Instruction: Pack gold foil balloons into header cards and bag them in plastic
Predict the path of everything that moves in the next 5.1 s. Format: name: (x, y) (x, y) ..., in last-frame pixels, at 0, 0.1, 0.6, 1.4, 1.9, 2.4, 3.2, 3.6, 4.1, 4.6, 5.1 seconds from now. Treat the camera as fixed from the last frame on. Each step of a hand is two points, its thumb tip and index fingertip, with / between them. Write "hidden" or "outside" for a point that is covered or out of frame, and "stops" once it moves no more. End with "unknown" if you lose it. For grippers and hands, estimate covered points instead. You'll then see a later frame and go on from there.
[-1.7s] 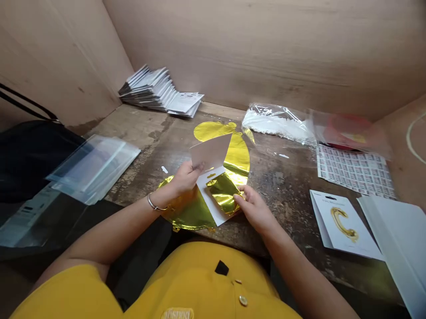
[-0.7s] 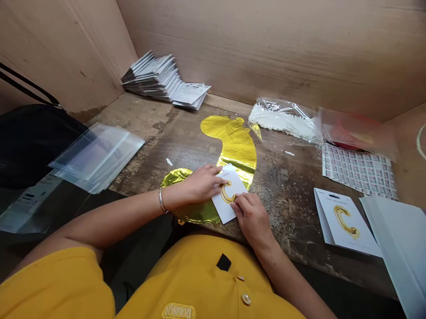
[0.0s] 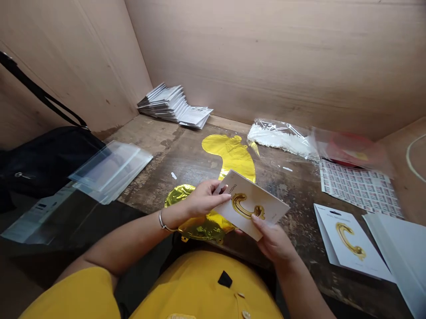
white header card with gold C: (252, 206) (249, 200) (227, 196) (244, 190) (244, 191) (249, 186) (283, 197) (291, 197) (299, 200) (280, 186) (281, 189)
clear plastic bag: hidden hidden hidden (121, 166) (122, 167) (195, 186) (226, 189) (227, 198) (231, 181) stops
left hand: (232, 195)/(228, 195) (231, 194)/(228, 191) (220, 194)/(220, 189) (116, 167)/(118, 167) (109, 167)/(111, 169) (177, 187)/(175, 192) (224, 180)/(229, 170) (216, 192)/(216, 179) (239, 198)/(247, 178) (240, 190)/(242, 176) (239, 192)/(242, 176)
right hand: (257, 213)/(247, 201) (251, 212)/(245, 198) (253, 207)/(251, 186) (246, 191)/(246, 191) (246, 193)/(246, 191) (254, 193)/(258, 187) (289, 206)/(291, 201) (297, 208)/(301, 202) (305, 207)/(306, 204) (290, 187)/(291, 186) (293, 190)/(295, 189)

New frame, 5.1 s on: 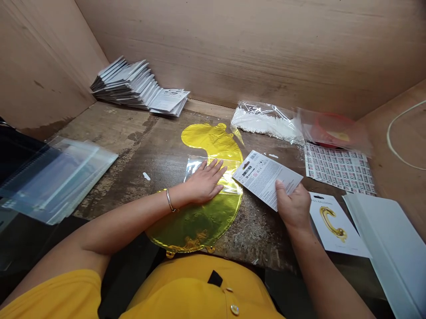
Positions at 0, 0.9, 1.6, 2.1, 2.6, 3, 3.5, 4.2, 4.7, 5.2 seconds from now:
white header card with gold C: (266, 180) (247, 192) (239, 197) (247, 189) (237, 193) (239, 194) (232, 188) (233, 190) (232, 183) (222, 189)
clear plastic bag: (214, 175) (218, 186) (218, 190) (220, 158) (227, 162) (232, 160) (229, 167) (230, 171) (231, 171) (223, 180)
left hand: (223, 187)/(226, 169) (216, 184)/(222, 169) (215, 193)/(225, 177) (205, 180)/(199, 164) (218, 193)/(226, 184) (229, 203)/(225, 181) (234, 207)/(215, 178) (218, 192)/(219, 191) (235, 202)/(236, 199) unknown
right hand: (279, 180)/(280, 178) (256, 190)/(254, 186) (246, 194)/(244, 191) (257, 196)/(253, 189) (247, 215)/(246, 207) (244, 217)/(244, 208) (239, 214)/(239, 206) (236, 215)/(239, 208) (235, 208)/(238, 200) (242, 225)/(244, 212)

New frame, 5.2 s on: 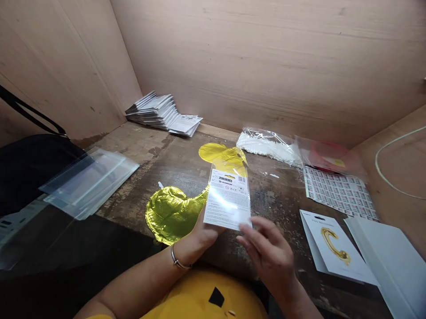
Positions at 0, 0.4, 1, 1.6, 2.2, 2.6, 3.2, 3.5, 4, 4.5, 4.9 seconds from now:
white header card with gold C: (228, 198) (236, 193) (231, 191) (233, 191) (228, 200) (228, 201) (228, 198) (228, 195) (226, 196) (226, 200) (226, 200)
clear plastic bag: (229, 191) (236, 193) (231, 192) (232, 195) (229, 204) (229, 205) (229, 201) (229, 198) (227, 202) stops
thin white straw: hidden hidden hidden hidden hidden hidden (263, 227) (271, 230) (246, 208) hidden hidden
right hand: (245, 233)/(247, 219) (240, 228)/(234, 219) (239, 219)/(237, 218) (241, 210)/(245, 217) (256, 154)/(256, 152) (254, 147)/(254, 149) (284, 244)/(280, 238) (288, 256)/(289, 258) (256, 222)/(255, 225) (249, 217)/(250, 217) (246, 228)/(237, 220)

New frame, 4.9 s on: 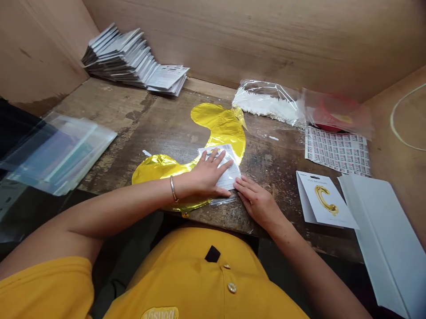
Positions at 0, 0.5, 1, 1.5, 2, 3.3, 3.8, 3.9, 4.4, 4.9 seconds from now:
white header card with gold C: (220, 167) (224, 168) (229, 167) (228, 166) (227, 165) (225, 171) (223, 171) (222, 170) (223, 172) (230, 171)
clear plastic bag: (220, 171) (224, 172) (229, 170) (229, 170) (228, 169) (225, 173) (223, 171) (222, 170) (223, 172) (230, 171)
left hand: (228, 192)/(230, 162) (199, 202)/(213, 197) (202, 198)/(215, 192) (204, 198)/(215, 192) (204, 197)/(215, 192) (222, 198)/(224, 192) (219, 189)/(218, 192) (214, 185)/(212, 180) (219, 172)/(207, 148) (214, 166)/(212, 150)
right hand: (240, 192)/(231, 185) (233, 194)/(228, 191) (222, 198)/(213, 194) (221, 205)/(212, 205) (222, 197)/(217, 199) unknown

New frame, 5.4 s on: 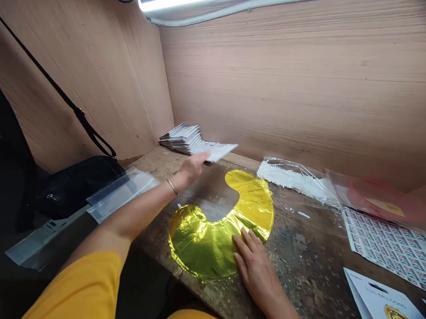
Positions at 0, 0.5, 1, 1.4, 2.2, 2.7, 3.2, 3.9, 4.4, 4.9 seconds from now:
white header card with gold C: (216, 152) (208, 149) stops
gold foil C balloon: (238, 232) (238, 226) (238, 236) (258, 251) (247, 244) (245, 241) (244, 240) (240, 227) (242, 231) (240, 232)
clear plastic bag: (216, 152) (208, 149) stops
left hand: (204, 164)/(211, 160) (209, 193)/(208, 186) (211, 229)/(206, 231) (216, 232)/(218, 228) (221, 256)/(229, 250) (216, 241)/(224, 234) (218, 242)/(219, 219) (226, 271)/(233, 257) (223, 298)/(235, 276) outside/(236, 284)
right hand: (239, 251)/(234, 235) (240, 250)/(236, 234) (246, 270)/(250, 237) (263, 313)/(245, 291) (257, 229)/(266, 238) (253, 227)/(260, 236) (251, 227)/(256, 233) (221, 288)/(231, 241) (239, 283)/(236, 251) outside/(250, 295)

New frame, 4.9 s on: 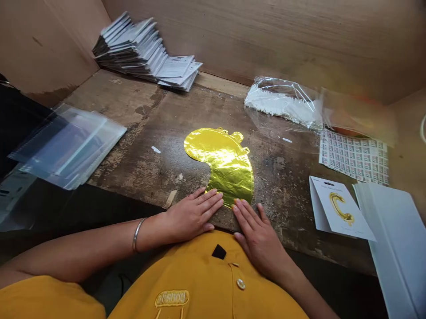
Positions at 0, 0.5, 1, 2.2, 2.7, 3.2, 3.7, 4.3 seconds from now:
gold foil C balloon: (226, 164) (228, 167) (227, 160) (232, 155) (224, 159) (221, 171) (222, 154) (223, 155)
left hand: (215, 226)/(223, 203) (215, 228)/(224, 203) (206, 220)/(213, 197) (206, 128)/(206, 128) (216, 191)/(215, 193) (201, 209)/(213, 199) (203, 167)/(195, 143) (219, 165)/(225, 152)
right hand: (241, 232)/(236, 208) (256, 229)/(247, 216) (226, 196)/(216, 180) (229, 195)/(225, 175) (263, 197)/(265, 176) (245, 198)/(232, 189) (244, 167)/(243, 174) (242, 165)/(242, 171)

